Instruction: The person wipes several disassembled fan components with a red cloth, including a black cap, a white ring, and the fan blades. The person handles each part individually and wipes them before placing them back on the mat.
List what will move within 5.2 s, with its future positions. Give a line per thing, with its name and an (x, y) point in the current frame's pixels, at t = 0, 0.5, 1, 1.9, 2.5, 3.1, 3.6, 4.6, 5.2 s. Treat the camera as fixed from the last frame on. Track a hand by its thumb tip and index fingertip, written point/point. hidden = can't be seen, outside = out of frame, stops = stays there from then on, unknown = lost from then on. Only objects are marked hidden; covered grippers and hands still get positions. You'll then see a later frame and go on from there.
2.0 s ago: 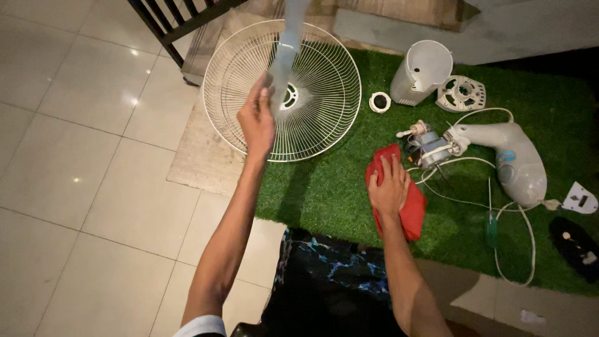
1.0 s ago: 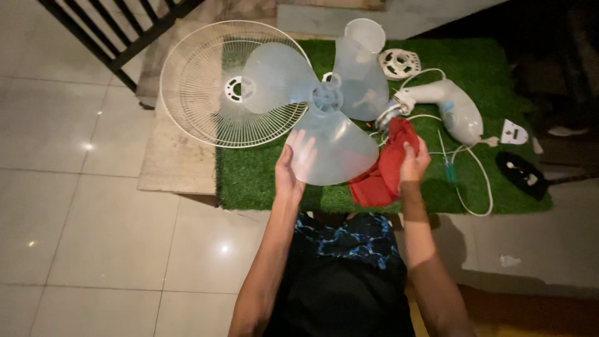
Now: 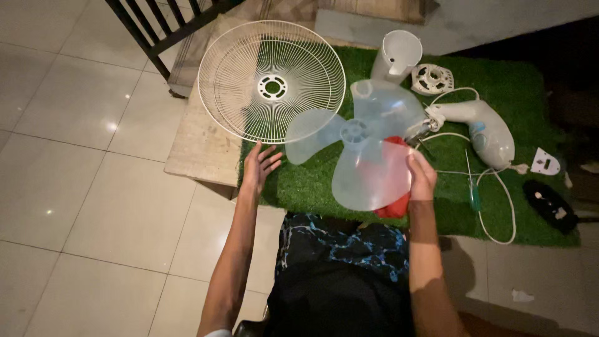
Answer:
translucent blue fan blades: (355, 132) (358, 134) (357, 131) (339, 138) (326, 134) (318, 131) (308, 127) (336, 139) (335, 140)
red cloth: (387, 183) (395, 178) (395, 174) (382, 176) (380, 178) (381, 175) (394, 165) (370, 158) (367, 165)
white wire fan grille: (272, 85) (269, 76) (262, 59) (259, 53) stops
left hand: (258, 142)/(260, 143) (257, 130)/(261, 128) (240, 110)/(245, 110) (258, 116)/(243, 113) (311, 150)/(306, 125) (300, 152)/(294, 124) (297, 148)/(284, 126) (337, 154)/(326, 128) (336, 154)/(325, 129)
right hand: (411, 157)/(410, 147) (415, 160)/(410, 152) (413, 156)/(404, 148) (394, 150)/(390, 146) (389, 140)/(384, 141) (369, 193)/(380, 161) (403, 172)/(412, 152) (350, 152)/(351, 133) (345, 171)/(351, 148)

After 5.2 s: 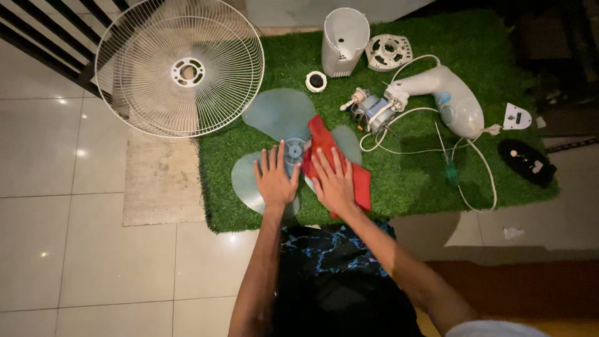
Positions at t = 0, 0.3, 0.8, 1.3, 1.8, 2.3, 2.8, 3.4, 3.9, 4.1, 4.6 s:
translucent blue fan blades: (295, 150) (296, 149) (276, 146) (272, 146) (277, 146) (280, 151) (284, 156) stops
red cloth: (335, 168) (338, 187) (346, 143) (326, 165) (341, 140) (339, 174) (348, 146) (335, 169) (332, 156) (335, 172) (336, 153)
left hand: (300, 164)/(281, 141) (300, 165)/(281, 141) (284, 161)/(258, 141) (283, 156)/(256, 139) (290, 156)/(262, 139) (293, 159)/(264, 142) (296, 165)/(268, 148) stops
right hand: (314, 179)/(314, 155) (317, 200)/(312, 179) (350, 137)/(341, 110) (306, 175)/(304, 151) (324, 122)/(321, 107) (316, 184)/(314, 161) (327, 129)/(326, 115) (313, 175)/(298, 155) (312, 158)/(298, 137) (310, 175)/(303, 151) (313, 145)/(304, 124)

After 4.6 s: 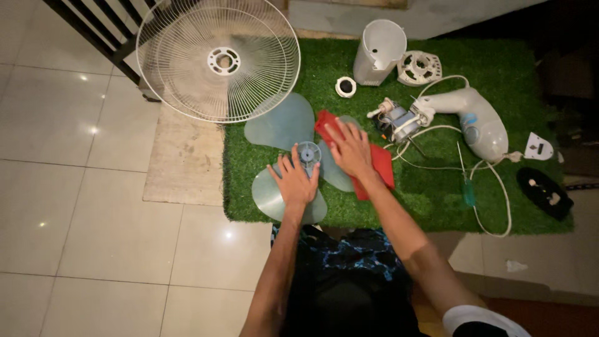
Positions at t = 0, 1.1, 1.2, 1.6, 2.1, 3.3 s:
red cloth: (357, 157) (365, 151) (363, 152) (365, 173) (370, 181) (358, 192)
right hand: (334, 146)/(329, 125) (348, 130)/(346, 113) (347, 133)/(348, 115) (344, 176)/(349, 152) (351, 177)/(361, 155) (335, 189)/(318, 170)

